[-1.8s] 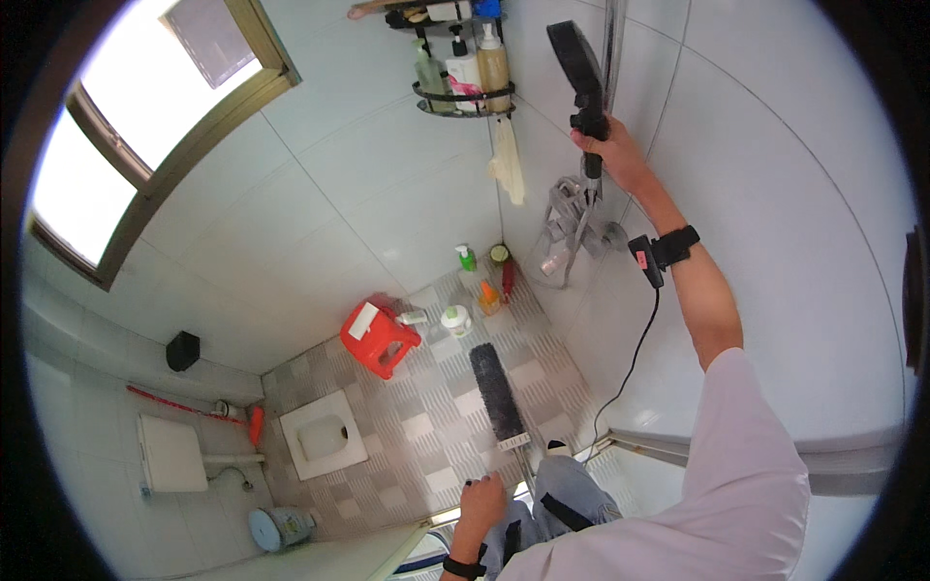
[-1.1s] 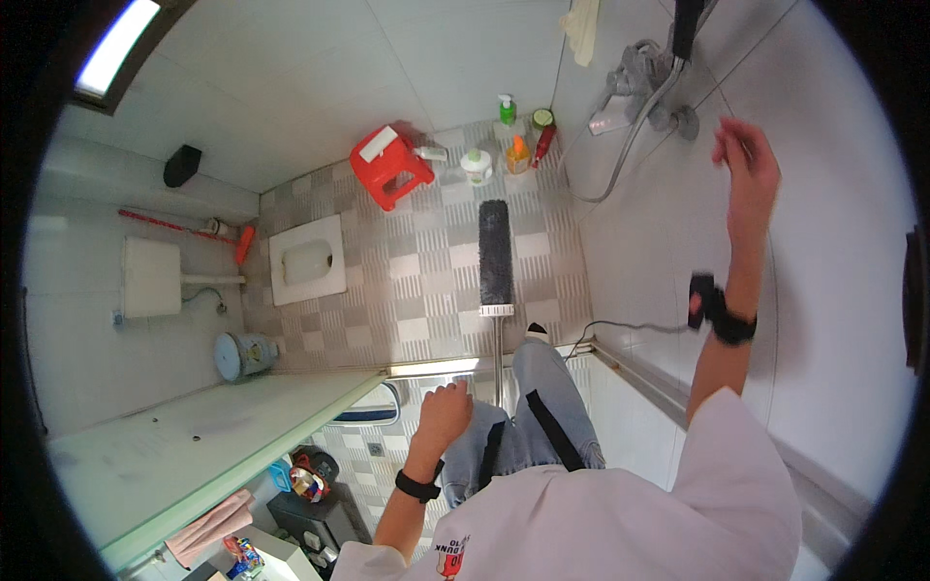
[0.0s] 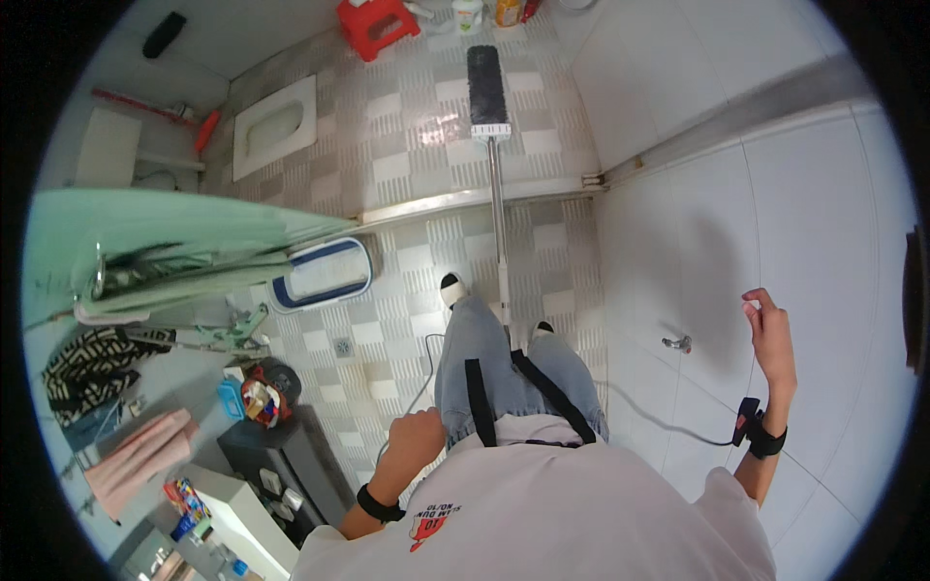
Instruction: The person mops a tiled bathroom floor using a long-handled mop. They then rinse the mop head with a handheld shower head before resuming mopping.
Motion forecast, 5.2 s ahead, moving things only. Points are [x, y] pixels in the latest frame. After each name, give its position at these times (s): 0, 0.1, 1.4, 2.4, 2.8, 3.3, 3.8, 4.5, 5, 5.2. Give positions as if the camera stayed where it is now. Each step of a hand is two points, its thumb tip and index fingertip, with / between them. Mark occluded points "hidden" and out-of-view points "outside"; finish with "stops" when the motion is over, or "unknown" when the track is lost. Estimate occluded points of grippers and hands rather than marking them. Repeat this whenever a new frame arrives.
long-handled flat mop with grey pad: [498, 218] [498, 218] [506, 220] [477, 199] [471, 178] [505, 171] [496, 182] [483, 176] [499, 194] [487, 182]
left hand: [438, 427]/[428, 428] [447, 438]/[439, 436] [496, 431]/[483, 423] [495, 332]/[466, 323] [485, 344]/[470, 345] [532, 475]/[520, 450] [493, 332]/[476, 330] [471, 344]/[451, 337] [470, 467]/[444, 448] [481, 366]/[458, 356]
right hand: [749, 303]/[752, 301] [751, 311]/[752, 308] [499, 332]/[504, 325] [465, 269]/[464, 270] [458, 201]/[461, 203] [495, 102]/[502, 105] [474, 226]/[479, 232] [460, 221]/[462, 224] [492, 108]/[495, 113] [468, 229]/[471, 230]

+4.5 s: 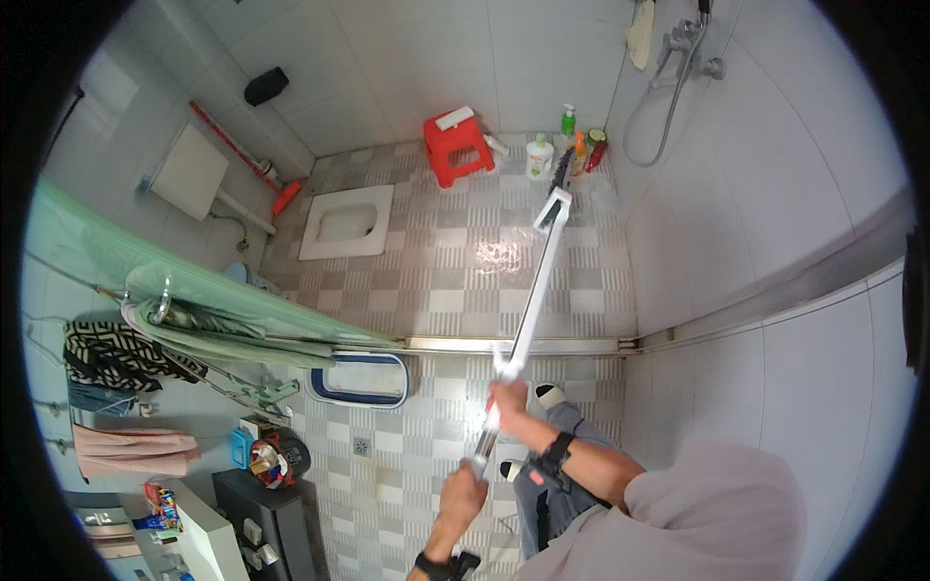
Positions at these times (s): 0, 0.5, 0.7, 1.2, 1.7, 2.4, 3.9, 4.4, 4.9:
long-handled flat mop with grey pad: [526, 331] [536, 357] [529, 341] [557, 358] [562, 320] [550, 347] [534, 354] [536, 334] [535, 349]
left hand: [483, 487]/[467, 477] outside/[437, 563] [486, 506]/[469, 493] [478, 576]/[460, 559] [473, 564]/[457, 540] [454, 576]/[440, 553] [488, 500]/[471, 491] [495, 499]/[480, 499] [503, 509]/[489, 505]
right hand: [496, 377]/[498, 380] [544, 276]/[546, 282] [502, 385]/[504, 387] [553, 286]/[556, 293] [557, 250]/[561, 253] [552, 271]/[556, 273] [495, 414]/[500, 415] [506, 397]/[514, 394] [513, 412]/[517, 410]

